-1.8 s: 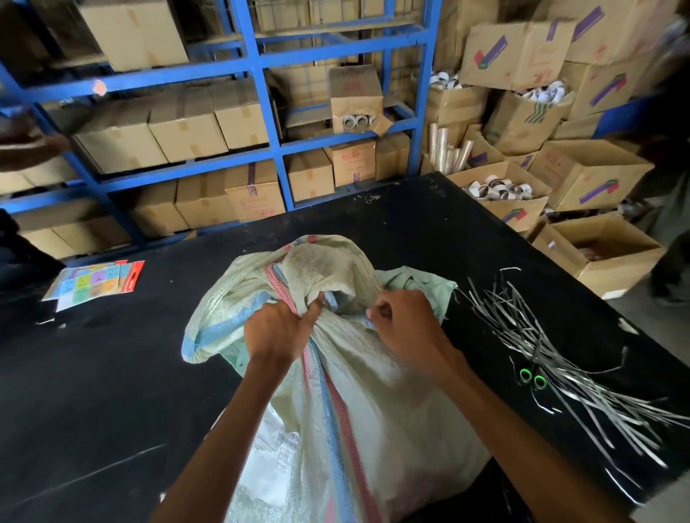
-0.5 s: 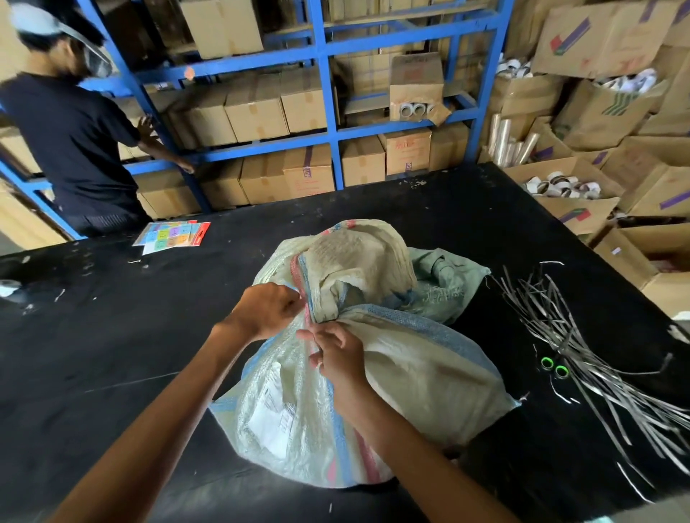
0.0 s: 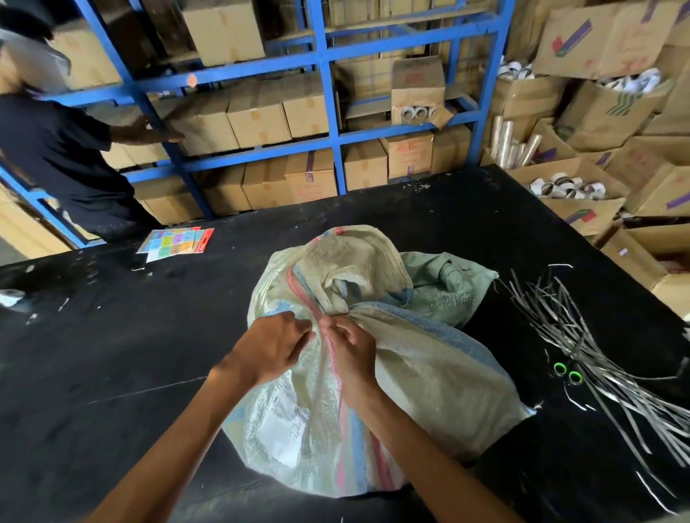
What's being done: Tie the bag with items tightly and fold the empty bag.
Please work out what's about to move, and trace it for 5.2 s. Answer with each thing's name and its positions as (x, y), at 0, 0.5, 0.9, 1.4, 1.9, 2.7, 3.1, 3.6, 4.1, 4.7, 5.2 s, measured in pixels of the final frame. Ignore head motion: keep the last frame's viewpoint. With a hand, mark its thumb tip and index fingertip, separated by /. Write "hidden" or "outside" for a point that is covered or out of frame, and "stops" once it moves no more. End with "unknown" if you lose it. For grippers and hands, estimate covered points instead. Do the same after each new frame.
white woven sack with red and blue stripes: (361, 367) (371, 376) (372, 386) (354, 394) (346, 386) (351, 375) (353, 373) (351, 369) (349, 366) (351, 369) (358, 370)
thin gray tie string: hidden hidden hidden (373, 348) (369, 345) (374, 332) (371, 314) (361, 309) (359, 312) (354, 312) (374, 317)
left hand: (313, 329)/(303, 338) (336, 320)/(325, 327) (374, 310)/(365, 326) (374, 317)/(382, 312) (370, 316)/(369, 313) (388, 309)/(385, 315) (376, 282)/(378, 275) (359, 277)/(353, 288) (356, 290)/(354, 307) (361, 295)/(357, 307) (359, 306)/(371, 313)
right hand: (327, 319)/(321, 321) (331, 337)/(326, 338) (346, 331)/(345, 322) (384, 338)/(373, 343) (379, 337)/(390, 348) (386, 322)/(395, 335) (386, 341)/(380, 343) (396, 314)/(391, 313) (379, 301)/(378, 294) (365, 316)/(393, 302) (390, 311)/(423, 311)

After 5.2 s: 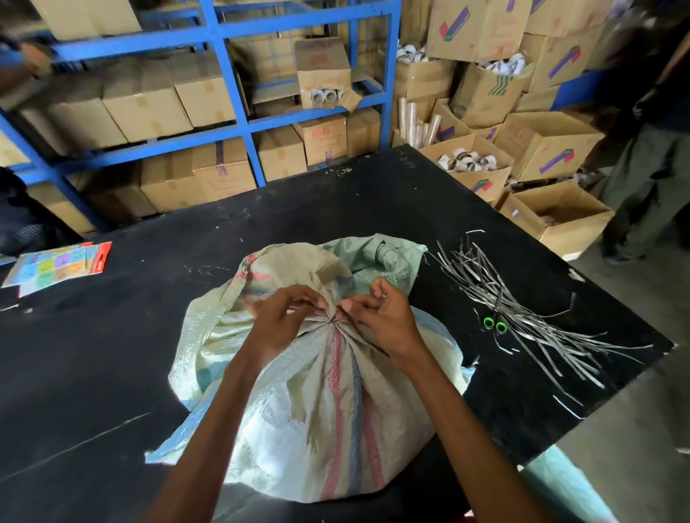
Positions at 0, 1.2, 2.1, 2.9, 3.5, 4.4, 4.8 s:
white woven sack with red and blue stripes: (318, 372) (316, 371) (310, 374) (296, 378) outside (49, 447) (49, 447)
green woven sack: (377, 261) (377, 261) (377, 261) (377, 261) (377, 261) (299, 292) (319, 285)
thin gray tie string: (334, 318) (328, 319) (293, 329) (293, 329) (293, 329) (293, 329) hidden
left hand: (308, 305)/(322, 309) (335, 298)/(335, 312) (301, 298)/(303, 291) (254, 330)/(228, 362) outside (211, 314)/(198, 303) (256, 292)/(230, 305)
right hand: (342, 304)/(374, 298) (347, 311)/(352, 316) (345, 355)/(350, 323) (382, 326)/(375, 329) (191, 392)/(189, 397) (302, 320)/(304, 301) (384, 260)/(401, 250)

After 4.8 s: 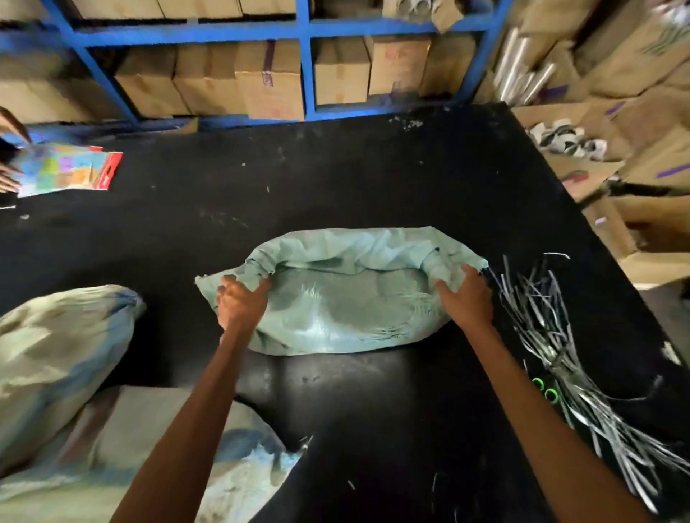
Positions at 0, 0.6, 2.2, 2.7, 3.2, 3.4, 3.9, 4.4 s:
green woven sack: (345, 289) (340, 271) (320, 195) (289, 208) (343, 165) (406, 130) (393, 106) (388, 165)
left hand: (267, 279)/(234, 283) (268, 266)/(245, 272) (357, 351)/(377, 327) unknown
right hand: (436, 281)/(461, 270) (447, 267)/(459, 261) (583, 94)/(424, 150) (362, 368)/(464, 296) (450, 241)/(497, 171) (533, 202)/(608, 137) (503, 324)/(584, 158) unknown

